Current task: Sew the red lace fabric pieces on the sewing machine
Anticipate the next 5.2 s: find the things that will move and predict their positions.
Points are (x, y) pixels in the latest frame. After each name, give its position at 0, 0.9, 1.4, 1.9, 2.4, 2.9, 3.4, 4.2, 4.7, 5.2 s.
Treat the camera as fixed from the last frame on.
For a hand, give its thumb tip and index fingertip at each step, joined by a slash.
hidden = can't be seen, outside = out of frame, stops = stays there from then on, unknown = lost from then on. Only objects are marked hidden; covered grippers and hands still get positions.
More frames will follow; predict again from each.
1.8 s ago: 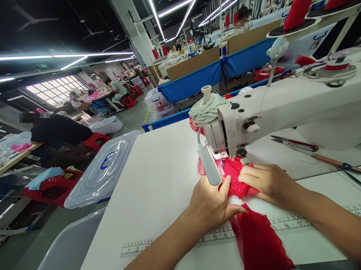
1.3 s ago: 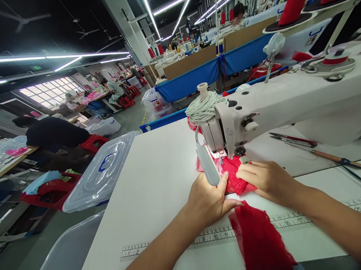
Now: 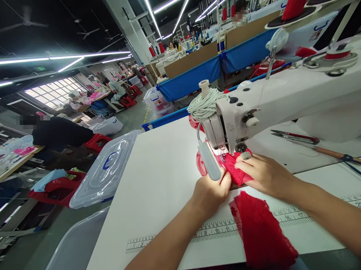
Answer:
red lace fabric piece: (234, 170) (230, 164) (232, 169) (232, 169) (231, 167) (230, 164) (229, 163) (224, 159) (221, 159) (219, 156)
red lace fabric piece: (262, 229) (262, 229) (262, 229) (262, 229) (262, 229) (262, 229) (262, 229) (255, 223) (256, 225) (255, 223)
left hand: (221, 178)/(227, 176) (225, 171)/(226, 179) (233, 185)/(229, 189) (252, 210)/(231, 181) (249, 202)/(229, 176) (256, 210)/(230, 173) (254, 202)/(228, 171) (258, 208)/(232, 173) (256, 205)/(230, 171) (247, 196)/(229, 170)
right hand: (248, 172)/(241, 175) (244, 167)/(234, 163) (248, 174)/(245, 181) (250, 175)/(245, 182) (244, 170)/(244, 179) (240, 169)/(240, 174) (250, 166)/(241, 171) (246, 172)/(232, 172) (247, 169)/(231, 170) (246, 168)/(232, 170)

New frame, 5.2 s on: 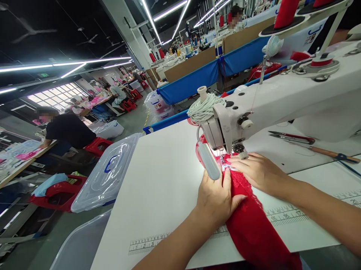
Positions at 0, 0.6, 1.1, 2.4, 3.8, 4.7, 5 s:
red lace fabric piece: (219, 157) (197, 164) (192, 140) (194, 147) (190, 149) (193, 157) (194, 157)
red lace fabric piece: (254, 221) (247, 228) (243, 225) (246, 215) (239, 218) (239, 197) (240, 197)
left hand: (247, 195)/(229, 170) (219, 198)/(212, 198) (201, 161)/(199, 164) (225, 196)/(215, 173) (199, 170)/(205, 177) (193, 170)/(193, 167) (193, 170)/(194, 169)
right hand: (245, 168)/(231, 170) (237, 186)/(223, 192) (222, 199)/(215, 201) (246, 177)/(248, 179) (231, 200)/(218, 189) (224, 210)/(210, 201) (224, 210)/(212, 202)

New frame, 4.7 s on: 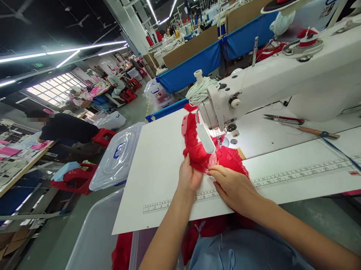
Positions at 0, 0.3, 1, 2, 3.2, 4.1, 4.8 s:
red lace fabric piece: (192, 139) (193, 138) hidden (187, 138) (197, 122) stops
red lace fabric piece: (230, 169) (231, 168) (231, 180) (231, 174) (238, 180) (231, 172) (243, 170)
right hand: (217, 179)/(206, 174) (218, 179)/(208, 175) (223, 169)/(215, 170) (224, 176)/(221, 183) (275, 157)/(266, 149) (241, 187)/(241, 188) (242, 153)/(240, 151)

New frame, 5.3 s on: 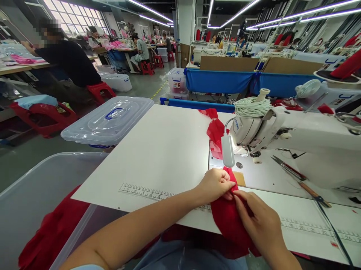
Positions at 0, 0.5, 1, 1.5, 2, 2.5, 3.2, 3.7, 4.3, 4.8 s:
red lace fabric piece: (231, 214) (241, 211) (240, 208) (239, 207) (237, 204) (239, 203) (239, 203) (238, 203) (242, 201) (241, 202)
left hand: (239, 183)/(228, 185) (233, 178)/(227, 183) (226, 184)/(227, 177) (222, 176)/(213, 180) (228, 175)/(227, 176) (234, 186)/(228, 169) (235, 186)/(227, 167) (233, 185)/(227, 165) (237, 191)/(222, 180) (240, 204)/(230, 175)
right hand: (241, 197)/(235, 193) (246, 182)/(244, 189) (256, 183)/(251, 176) (234, 181)/(225, 177) (238, 180)/(230, 181) (241, 178)/(230, 171) (242, 176)/(230, 168) (238, 174)/(229, 167) (241, 181)/(231, 174) (246, 183)/(233, 176)

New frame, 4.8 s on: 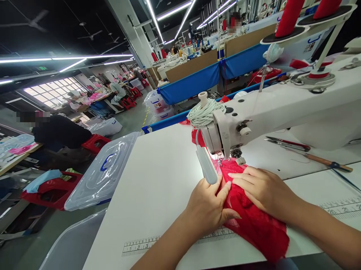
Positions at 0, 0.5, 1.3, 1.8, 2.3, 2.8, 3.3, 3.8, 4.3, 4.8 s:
red lace fabric piece: (251, 213) (251, 208) (250, 206) (249, 205) (246, 197) (245, 198) (245, 197) (242, 193) stops
left hand: (247, 221)/(229, 183) (242, 211)/(227, 177) (246, 221)/(230, 183) (246, 217)/(229, 180) (240, 206)/(226, 174) (242, 207)/(229, 180) (245, 214)/(229, 180) (240, 205)/(225, 175) (243, 208)/(226, 179) (240, 204)/(226, 175)
right hand: (249, 185)/(233, 183) (244, 178)/(231, 177) (246, 183)/(240, 191) (248, 181)/(239, 187) (243, 178)/(232, 177) (243, 182)/(233, 184) (247, 179)/(235, 183) (247, 177)/(233, 178) (246, 181)/(230, 181) (245, 179)/(230, 177)

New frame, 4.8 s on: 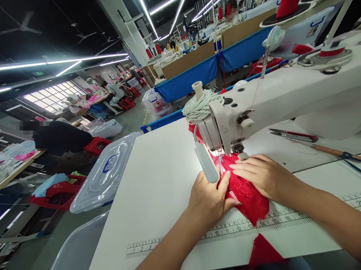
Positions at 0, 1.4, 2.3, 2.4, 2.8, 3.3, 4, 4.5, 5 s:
red lace fabric piece: (244, 190) (240, 168) (241, 171) (242, 171) (239, 164) (238, 184) stops
left hand: (244, 202)/(228, 172) (224, 164)/(222, 172) (240, 188)/(230, 182) (237, 181)/(228, 181) (236, 173)/(220, 177) (226, 180)/(222, 191) (245, 223)/(236, 188) (241, 219)/(233, 186) (244, 223)/(233, 185)
right hand: (248, 175)/(233, 174) (250, 172)/(250, 175) (250, 173)/(251, 174) (250, 173)/(250, 173) (260, 157)/(246, 154) (260, 179)/(251, 186) (254, 175)/(245, 187) (252, 176)/(246, 184) (254, 176)/(245, 181)

